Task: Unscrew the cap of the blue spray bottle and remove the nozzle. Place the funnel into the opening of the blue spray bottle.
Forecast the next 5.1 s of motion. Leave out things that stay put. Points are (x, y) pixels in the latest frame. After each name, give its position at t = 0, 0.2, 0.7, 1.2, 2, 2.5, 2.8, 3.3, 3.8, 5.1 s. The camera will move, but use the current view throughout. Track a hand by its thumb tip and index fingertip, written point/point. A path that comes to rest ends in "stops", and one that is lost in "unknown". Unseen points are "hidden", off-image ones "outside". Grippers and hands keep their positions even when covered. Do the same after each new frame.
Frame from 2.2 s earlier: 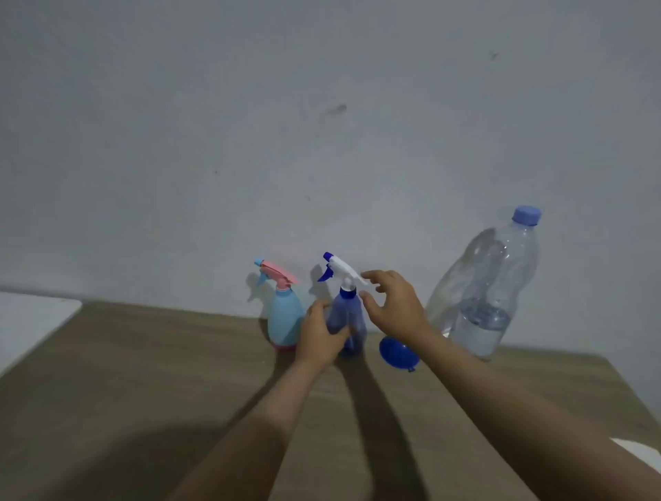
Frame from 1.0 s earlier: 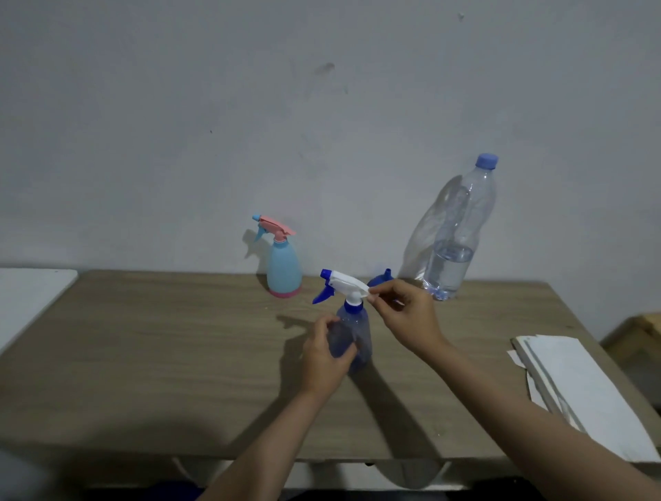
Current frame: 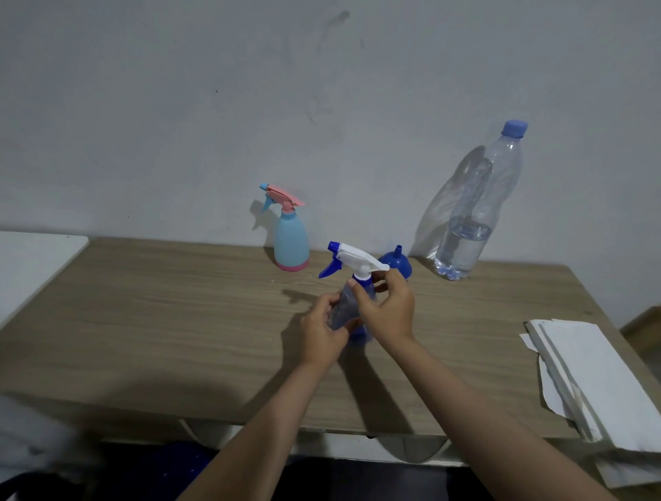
white and blue spray nozzle: (354, 259) (354, 262) (357, 266) (368, 269) (368, 268) (365, 269) (365, 268) (370, 254) (447, 172) (404, 325)
right hand: (351, 281)/(367, 278) (352, 281)/(364, 280) (357, 285)/(371, 277) (367, 292)/(370, 272) (363, 289)/(366, 272) (359, 290)/(370, 275) (361, 292)/(372, 268) (367, 276)/(374, 259) (454, 205)/(469, 197) (399, 280)/(383, 254)

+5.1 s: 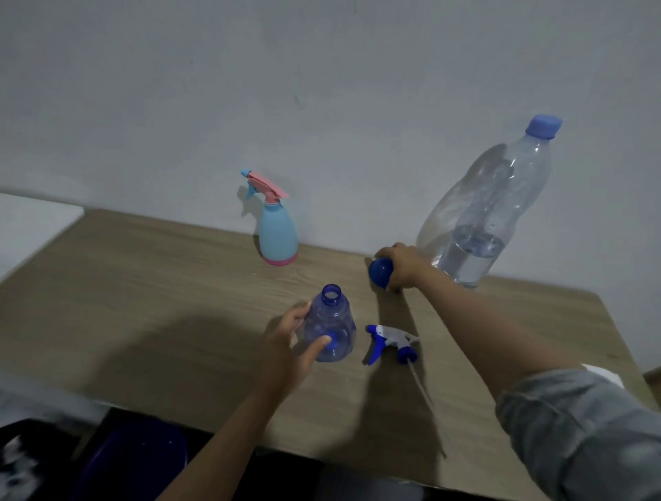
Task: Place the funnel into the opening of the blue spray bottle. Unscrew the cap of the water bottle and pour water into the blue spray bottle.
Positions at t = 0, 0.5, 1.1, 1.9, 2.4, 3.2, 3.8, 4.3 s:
blue funnel: (381, 273) (383, 254) (364, 278) (342, 257) (333, 277) stops
large clear water bottle: (498, 210) (498, 210) (498, 210) (498, 210) (498, 210) (498, 210) (555, 213) (598, 231)
light blue bottle cap: (543, 127) (543, 127) (543, 127) (543, 127) (543, 127) (543, 127) (543, 127) (579, 141)
left hand: (330, 337)/(311, 302) (329, 341)/(311, 303) (331, 342)/(315, 309) (326, 343)/(315, 314) (323, 342)/(315, 312) (340, 366)/(308, 338) (531, 229)/(476, 183) (551, 229)/(508, 184)
right hand: (391, 290)/(378, 257) (371, 267)/(376, 222) (376, 261)/(374, 240) (333, 252)/(362, 233) (317, 295)/(356, 255) (387, 270)/(418, 238) (539, 142)/(566, 100) (566, 144)/(576, 124)

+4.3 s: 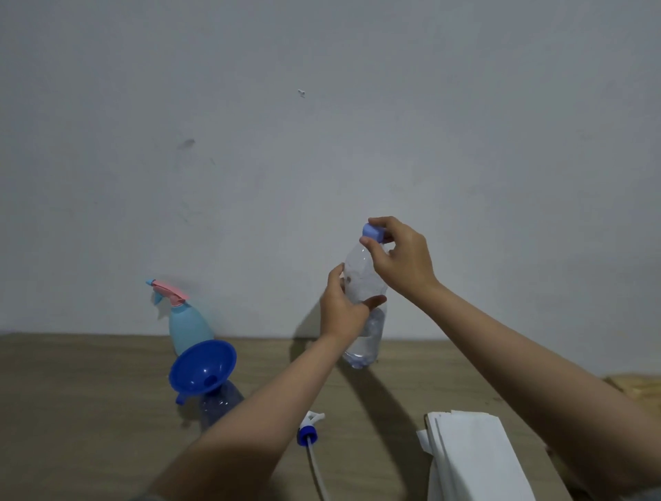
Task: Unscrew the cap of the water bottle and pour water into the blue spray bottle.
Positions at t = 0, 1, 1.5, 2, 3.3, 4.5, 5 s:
large clear water bottle: (366, 300) (371, 400) (372, 399) (373, 399) (372, 395) (267, 448) (285, 490)
light blue bottle cap: (373, 232) (375, 303) (374, 300) (378, 305) outside stops
left hand: (384, 296)/(351, 265) (409, 392)/(344, 329) (401, 393)/(347, 329) (399, 391)/(346, 323) (400, 395)/(337, 321) (217, 380)/(189, 349) (215, 386)/(188, 343)
right hand: (363, 236)/(370, 221) (351, 307)/(369, 297) (350, 317)/(375, 303) (361, 331)/(338, 285) outside/(402, 472) (218, 412)/(218, 307) (216, 444)/(210, 342)

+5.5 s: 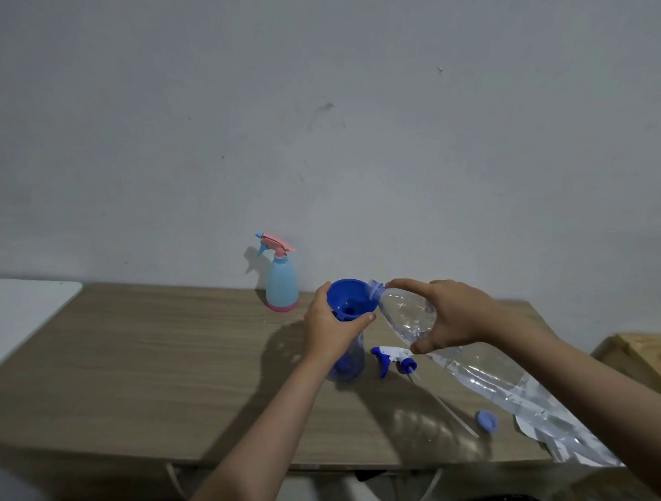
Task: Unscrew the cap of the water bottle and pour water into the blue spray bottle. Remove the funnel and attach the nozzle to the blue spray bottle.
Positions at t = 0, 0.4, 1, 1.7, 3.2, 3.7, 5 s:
translucent blue spray bottle: (348, 359) (348, 359) (348, 359) (348, 359) (348, 359) (347, 346) (346, 345)
blue funnel: (351, 297) (350, 297) (350, 297) (352, 298) (350, 298) (354, 290) (375, 412)
large clear water bottle: (485, 370) (489, 371) (492, 371) (484, 348) (486, 309) stops
left hand: (373, 311)/(336, 280) (373, 312)/(331, 280) (373, 311)/(332, 280) (373, 313)/(338, 283) (375, 329)/(322, 288) (357, 349)/(342, 332) (352, 350)/(335, 327)
right hand: (410, 346)/(386, 278) (411, 349)/(386, 281) (416, 350)/(388, 283) (424, 317)/(425, 235) (365, 289)/(370, 248) (337, 299)/(334, 266) (397, 357)/(405, 345)

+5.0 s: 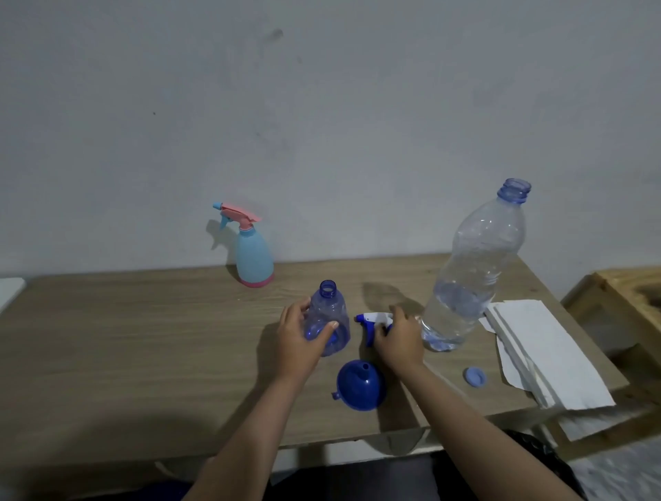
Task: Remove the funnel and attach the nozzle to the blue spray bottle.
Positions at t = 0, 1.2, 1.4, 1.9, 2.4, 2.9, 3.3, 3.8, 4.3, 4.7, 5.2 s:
white and blue spray nozzle: (374, 322) (363, 166) (363, 156) (329, 258) (320, 270) (327, 265) (333, 267) stops
right hand: (382, 324)/(390, 310) (356, 195)/(389, 182) (356, 187)/(390, 174) (332, 279)/(352, 263) (326, 290)/(341, 270) (322, 300)/(331, 278) (328, 299)/(329, 278) (321, 302)/(332, 283) (325, 297)/(326, 280) stops

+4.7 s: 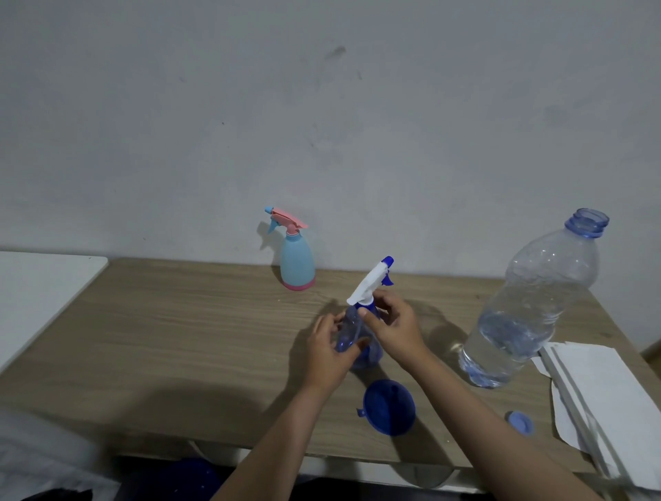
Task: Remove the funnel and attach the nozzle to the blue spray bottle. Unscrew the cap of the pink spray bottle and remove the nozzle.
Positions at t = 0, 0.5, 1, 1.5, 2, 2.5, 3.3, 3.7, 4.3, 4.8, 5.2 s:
translucent blue spray bottle: (358, 339) (359, 338) (358, 335) (334, 346) outside outside (261, 386) (320, 291) (366, 252) (345, 249) (345, 249)
white and blue spray nozzle: (371, 282) (371, 283) (372, 280) (368, 277) (292, 362) (285, 376) (327, 262) (337, 234) (360, 218) (369, 217) (369, 217)
left hand: (370, 338)/(349, 317) (367, 339)/(347, 317) (366, 340)/(347, 321) (337, 359)/(324, 339) (218, 392)/(193, 369) (207, 421)/(187, 386) (325, 388)/(303, 337) (353, 305)/(334, 281) (375, 269)/(356, 254) (333, 267)/(317, 259) (302, 256)/(284, 240)
right hand: (360, 313)/(361, 295) (357, 312)/(363, 291) (356, 309)/(384, 291) (346, 282)/(357, 274) (270, 378)/(283, 395) (258, 396)/(271, 404) (331, 266)/(330, 261) (353, 238)/(348, 230) (376, 214)/(371, 212) (315, 221)/(315, 210) (292, 225)/(296, 221)

